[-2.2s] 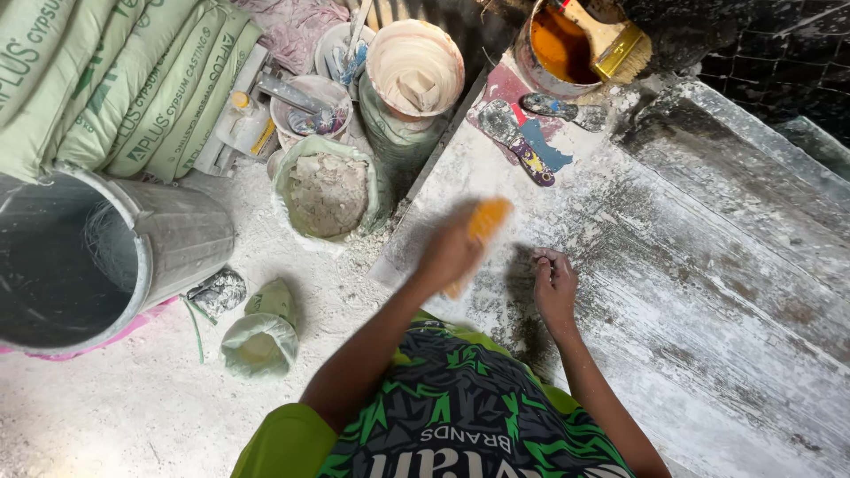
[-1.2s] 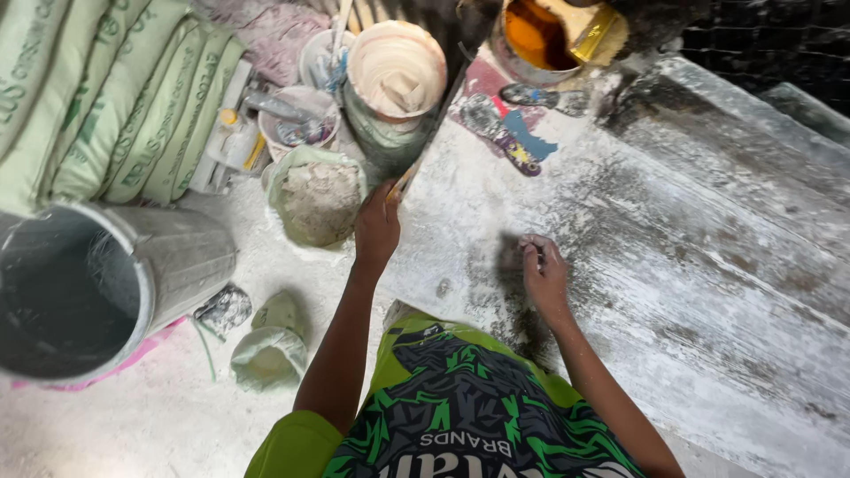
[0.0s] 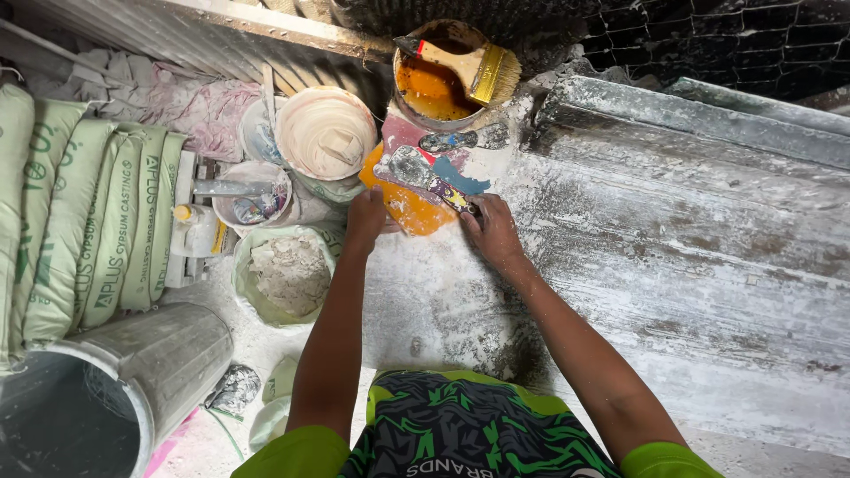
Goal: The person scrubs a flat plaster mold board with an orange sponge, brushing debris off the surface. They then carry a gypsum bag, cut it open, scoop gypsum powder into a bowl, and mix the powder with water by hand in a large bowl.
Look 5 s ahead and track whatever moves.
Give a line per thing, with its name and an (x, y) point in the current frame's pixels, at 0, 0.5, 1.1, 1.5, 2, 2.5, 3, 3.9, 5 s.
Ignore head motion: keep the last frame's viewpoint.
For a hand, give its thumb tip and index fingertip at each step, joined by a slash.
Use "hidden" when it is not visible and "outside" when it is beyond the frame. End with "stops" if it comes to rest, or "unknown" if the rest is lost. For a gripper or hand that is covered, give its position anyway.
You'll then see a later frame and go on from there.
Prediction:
long brown cornice mold: hidden hidden hidden hidden outside outside (843, 355) (752, 409) (825, 415)
left hand: (378, 182)/(389, 193) (396, 190)/(393, 184) (531, 281)/(536, 245) (644, 233)/(658, 196) (737, 159)/(754, 123) (674, 233)/(676, 227) (623, 355)/(619, 355) (518, 383)/(522, 380) (626, 398)/(633, 388)
right hand: (462, 213)/(468, 195) (473, 215)/(473, 198) (582, 256)/(531, 249) (638, 315)/(615, 332) (797, 359)/(752, 359) outside outside (785, 430)/(755, 409) outside/(822, 433)

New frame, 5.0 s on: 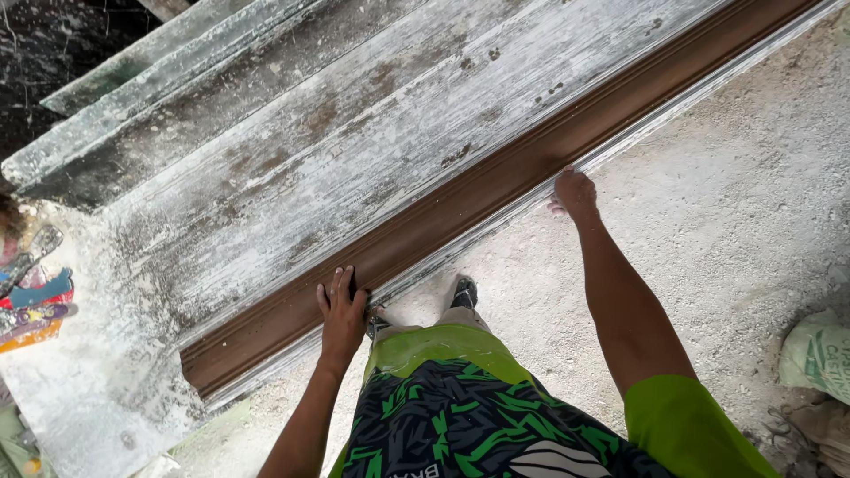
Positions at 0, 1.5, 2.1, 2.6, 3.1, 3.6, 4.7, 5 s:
long brown cornice mold: (498, 183) (464, 206) (445, 218) stops
long green cornice mold: hidden hidden hidden hidden (312, 28) (359, 60) (459, 146) (457, 142)
left hand: (375, 307)/(365, 297) (397, 320)/(363, 268) (339, 239)/(333, 226) (286, 164)/(259, 139) (220, 138)/(195, 100) (230, 153)/(234, 147) (276, 304)/(263, 300) (306, 278)/(296, 272)
right hand: (566, 159)/(555, 186) (573, 157)/(602, 154) (441, 171)/(445, 185) (319, 170)/(316, 181) (353, 116)/(351, 122) (418, 83)/(409, 92) (465, 149)/(480, 167) (495, 125)/(502, 143)

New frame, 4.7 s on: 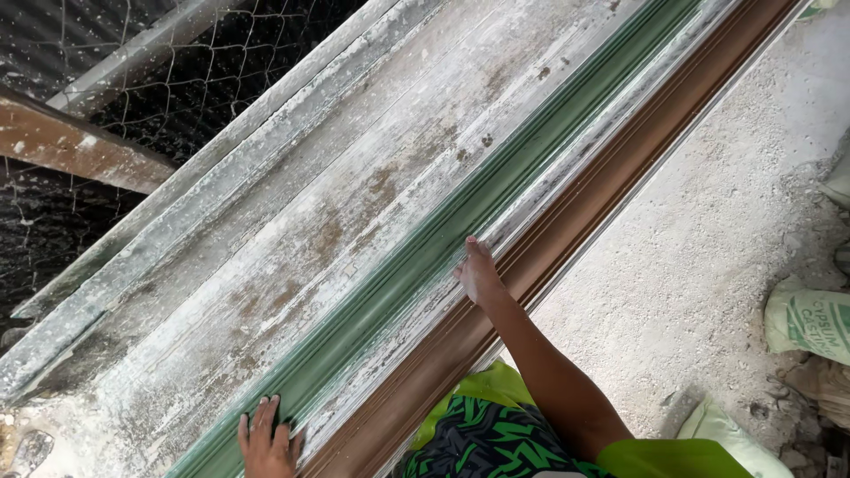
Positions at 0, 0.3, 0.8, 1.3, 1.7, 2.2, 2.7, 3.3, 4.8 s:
long green cornice mold: (458, 223) (458, 223) (460, 211) (377, 276) (374, 289) (385, 270) (401, 255) (426, 231) (514, 158)
long olive cornice mold: hidden hidden hidden hidden hidden hidden hidden (296, 153) (397, 155)
left hand: (301, 430)/(288, 431) (330, 396)/(320, 394) (370, 349)/(334, 317) (234, 410)/(187, 430) (189, 449)/(165, 472) (200, 441)/(195, 467) (206, 437)/(187, 464) (201, 224)/(172, 196) (313, 295)/(301, 299)
right hand: (467, 229)/(479, 236) (492, 201)/(497, 210) (503, 189)/(515, 203) (390, 245)/(384, 214) (387, 253)/(376, 233) (393, 245)/(381, 229) (392, 241)/(383, 223) (402, 202)/(405, 212) (452, 141)/(463, 140)

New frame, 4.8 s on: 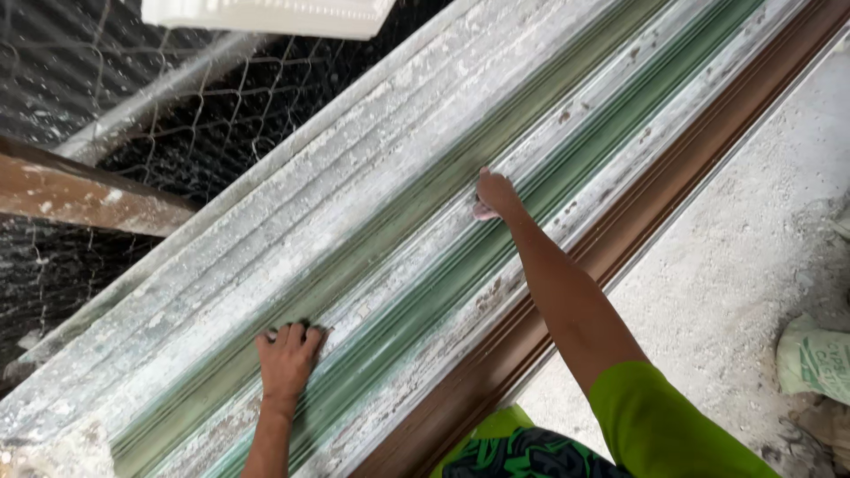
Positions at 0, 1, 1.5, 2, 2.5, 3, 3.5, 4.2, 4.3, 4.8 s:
long brown cornice mold: (604, 252) (604, 252) (604, 252) (604, 252) (604, 252) (474, 352) (363, 441) stops
long green cornice mold: (531, 199) (489, 241) (482, 247) (472, 250) (449, 265) (413, 291) stops
long olive cornice mold: (418, 202) (390, 239) stops
left hand: (325, 332)/(313, 337) (176, 465)/(183, 477) outside outside outside outside outside outside outside outside
right hand: (469, 181)/(480, 179) (488, 216)/(511, 189) (484, 218)/(509, 192) (470, 232)/(493, 198) (457, 241)/(477, 199) (406, 376)/(411, 365) outside (102, 416)/(102, 400) (125, 401)/(114, 389) (107, 394)/(113, 381)

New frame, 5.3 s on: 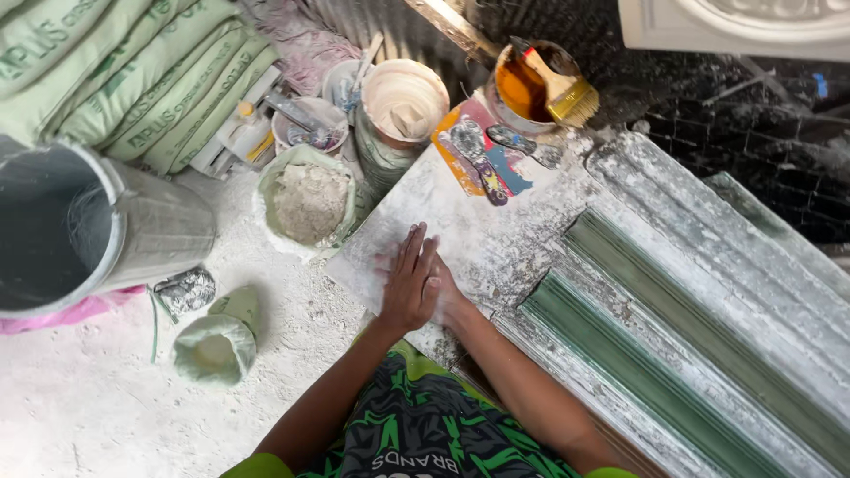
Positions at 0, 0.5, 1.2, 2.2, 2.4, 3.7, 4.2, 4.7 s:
full pale green gypsum bag: (53, 40) (53, 40) (53, 40) (115, 44) (133, 31) outside outside (173, 4)
left hand: (436, 276)/(434, 238) (396, 270)/(393, 233) (329, 227)/(324, 214) outside outside outside outside outside
right hand: (435, 250)/(403, 240) (393, 221)/(369, 221) (385, 219)/(380, 203) (4, 96)/(39, 107) outside/(25, 98) (129, 92)/(142, 103) (102, 80)/(121, 96) (167, 68)/(195, 79)

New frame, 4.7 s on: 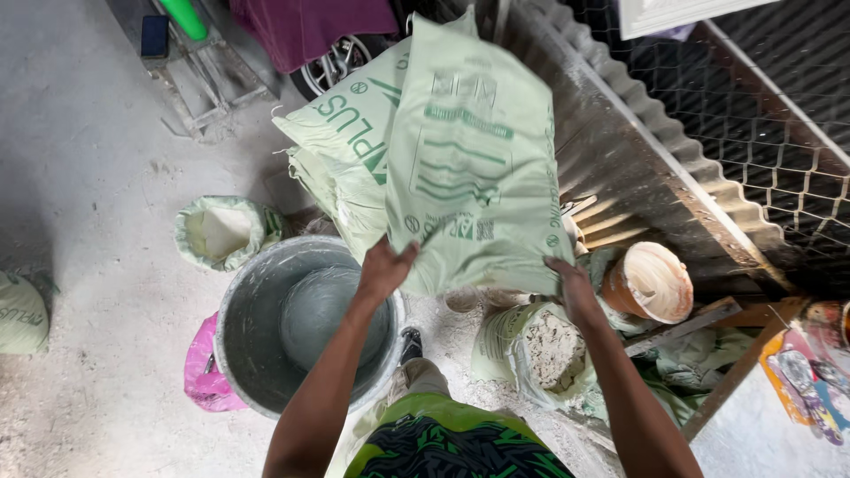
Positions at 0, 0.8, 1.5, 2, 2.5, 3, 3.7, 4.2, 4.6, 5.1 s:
full pale green gypsum bag: (475, 166) outside outside outside outside outside outside outside outside outside
small open green sack with rolled rim: (374, 457) (374, 457) (374, 457) (374, 457) (374, 457) (336, 450) (311, 458) stops
left hand: (416, 245)/(400, 239) outside outside outside outside (299, 457)/(295, 460) outside outside outside outside
right hand: (549, 258)/(545, 260) outside outside outside outside outside outside outside outside outside

